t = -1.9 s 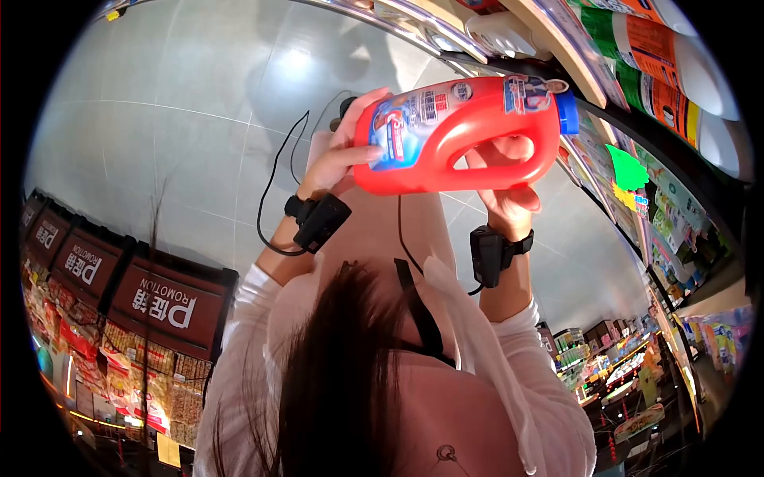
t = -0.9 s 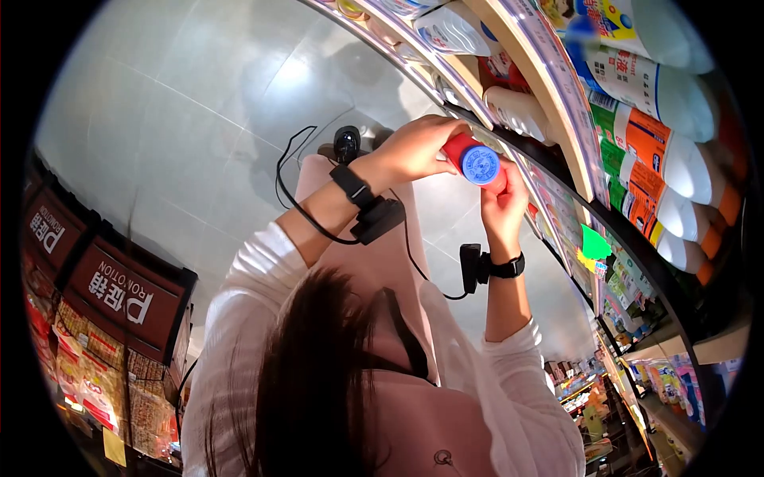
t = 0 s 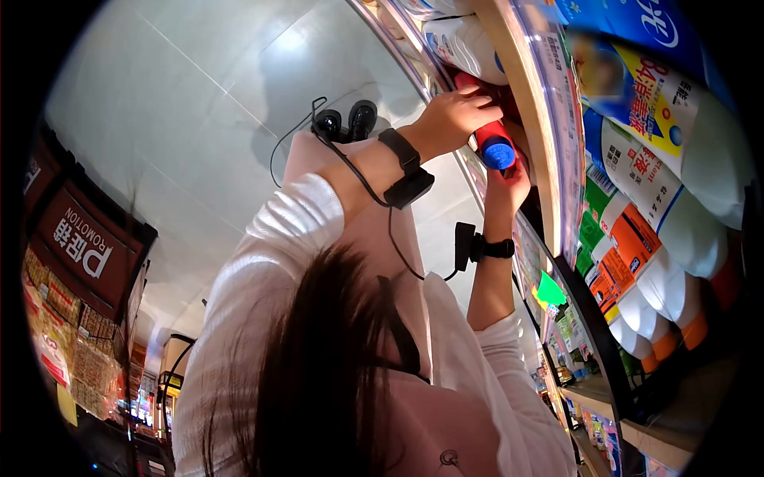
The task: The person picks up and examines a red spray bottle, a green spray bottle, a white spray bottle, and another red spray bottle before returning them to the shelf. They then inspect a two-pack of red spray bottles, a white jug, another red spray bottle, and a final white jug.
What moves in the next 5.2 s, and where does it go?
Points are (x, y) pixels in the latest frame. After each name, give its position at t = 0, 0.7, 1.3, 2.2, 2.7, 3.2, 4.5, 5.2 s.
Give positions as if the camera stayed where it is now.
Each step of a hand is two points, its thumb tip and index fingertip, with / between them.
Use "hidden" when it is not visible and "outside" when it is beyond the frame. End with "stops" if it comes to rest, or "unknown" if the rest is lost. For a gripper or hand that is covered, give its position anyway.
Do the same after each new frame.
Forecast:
red detergent bottle with blue cap: (487, 125) (489, 106) (482, 94) (474, 96) (452, 68) stops
white 84 disinfectant bottle with blue cap: (463, 45) (463, 45) (463, 45) (463, 45) (456, 40) (460, 54) (390, 107) (329, 86)
left hand: (474, 120)/(494, 115) (477, 110)/(498, 94) (489, 122)/(507, 103) (425, 104)/(433, 73) (323, 95)/(333, 72) (339, 107)/(348, 87) (309, 155)/(351, 81) (281, 80)/(311, 65)
right hand: (489, 158)/(505, 142) (498, 139)/(529, 126) (515, 127)/(522, 123) (454, 113)/(516, 93) (503, 36)/(540, 31) (468, 55)/(499, 59) (424, 26)/(428, 15) (323, 7)/(326, 2)

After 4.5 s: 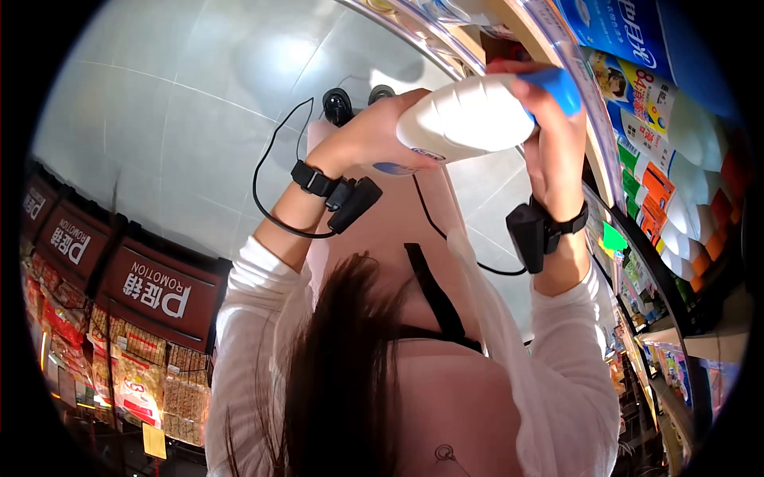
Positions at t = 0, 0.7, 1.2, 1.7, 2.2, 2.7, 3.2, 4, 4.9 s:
white 84 disinfectant bottle with blue cap: (472, 119) (411, 107) (411, 107) (411, 102) (442, 116) (418, 116) (397, 112) (397, 132) (476, 83)
left hand: (433, 168)/(443, 107) (396, 115)/(402, 96) (381, 85)/(398, 85) (412, 106)/(397, 93) (390, 157)/(400, 132) (402, 184)/(393, 124) (395, 172)/(371, 118) (405, 102)/(413, 94) (526, 124)/(518, 92)
right hand: (514, 86)/(507, 70) (421, 60)/(407, 47) (420, 45)/(397, 46) (423, 61)/(408, 55) (499, 67)/(417, 67) (454, 97)/(398, 80) (388, 140)/(386, 89) (409, 163)/(387, 106) (468, 112)/(493, 85)

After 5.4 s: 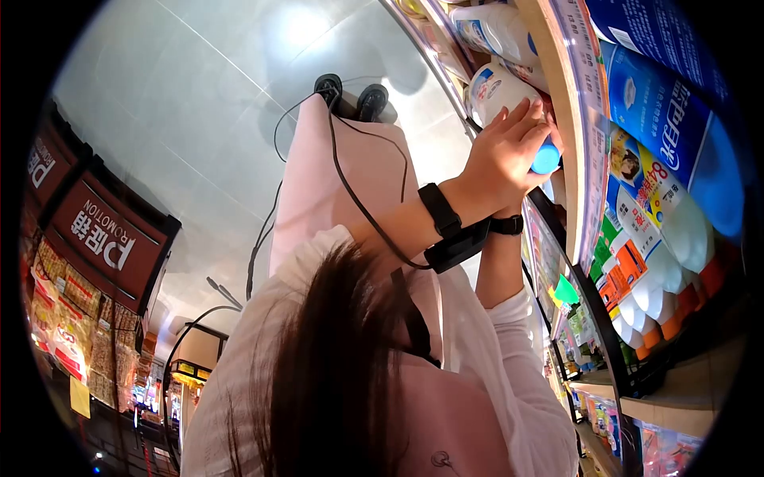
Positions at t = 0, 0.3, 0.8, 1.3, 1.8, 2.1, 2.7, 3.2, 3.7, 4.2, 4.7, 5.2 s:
white 84 disinfectant bottle with blue cap: (506, 103) (510, 94) (508, 86) (503, 82) (512, 83) (514, 83) (503, 72) stops
white bleach bottle with blue cap and blue label: (495, 33) (495, 33) (495, 33) (495, 33) (495, 33) (495, 33) (495, 33) (495, 33) (506, 33) (481, 36) (442, 58) (327, 42)
left hand: (548, 169)/(548, 128) (543, 155)/(536, 113) (536, 155)/(526, 110) (534, 139)/(520, 92) (555, 137)/(556, 111) (555, 143)/(556, 116) (502, 130)/(502, 89) (417, 98)/(417, 53) (482, 49)/(492, 5) (462, 57)/(483, 10) (393, 78)/(423, 16) (283, 99)/(326, 53)
right hand: (510, 128)/(536, 114) (508, 120)/(530, 102) (509, 120)/(517, 99) (512, 108)/(513, 85) (523, 142)/(533, 124) (522, 138)/(540, 122) (545, 110)/(551, 103) (494, 90)/(529, 103) (535, 28)/(550, 22) (473, 35)/(507, 37) (478, 38)/(506, 29) outside

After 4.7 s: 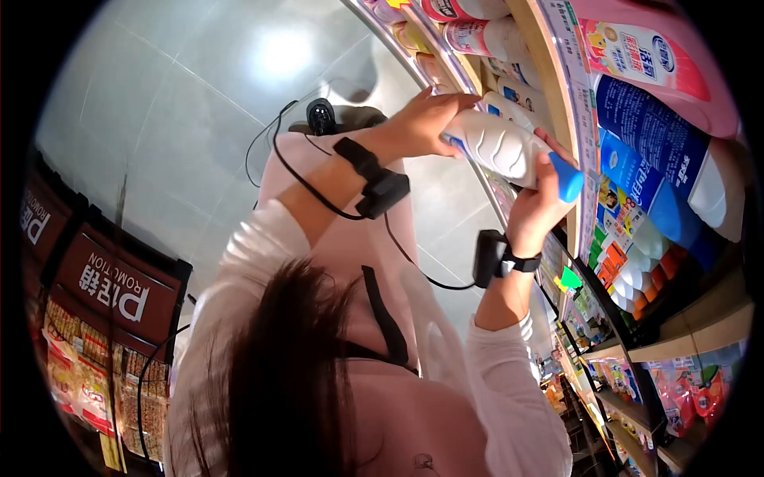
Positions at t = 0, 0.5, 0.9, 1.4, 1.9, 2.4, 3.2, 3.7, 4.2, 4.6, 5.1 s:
white bleach bottle with blue cap and blue label: (501, 148) (430, 133) (407, 146) (400, 140) (426, 116) (417, 141) (427, 136) (407, 162) (423, 158) (440, 124) (468, 128)
left hand: (456, 152)/(477, 101) (391, 178)/(407, 133) (379, 186)/(392, 139) (375, 186)/(385, 142) (399, 176)/(384, 118) (361, 185)/(376, 143) (389, 171)/(384, 128) (458, 138)/(479, 133) (481, 189)/(485, 168) (501, 166)/(505, 151) (517, 183)/(530, 156)
right hand: (537, 152)/(548, 137) (503, 75)/(480, 76) (455, 76)/(440, 70) (440, 128)/(425, 107) (390, 129)/(442, 94) (452, 144)/(419, 90) (454, 141)/(435, 113) (433, 201)/(400, 127) (427, 190)/(441, 124) (446, 152)/(470, 126) (479, 147)/(493, 128)

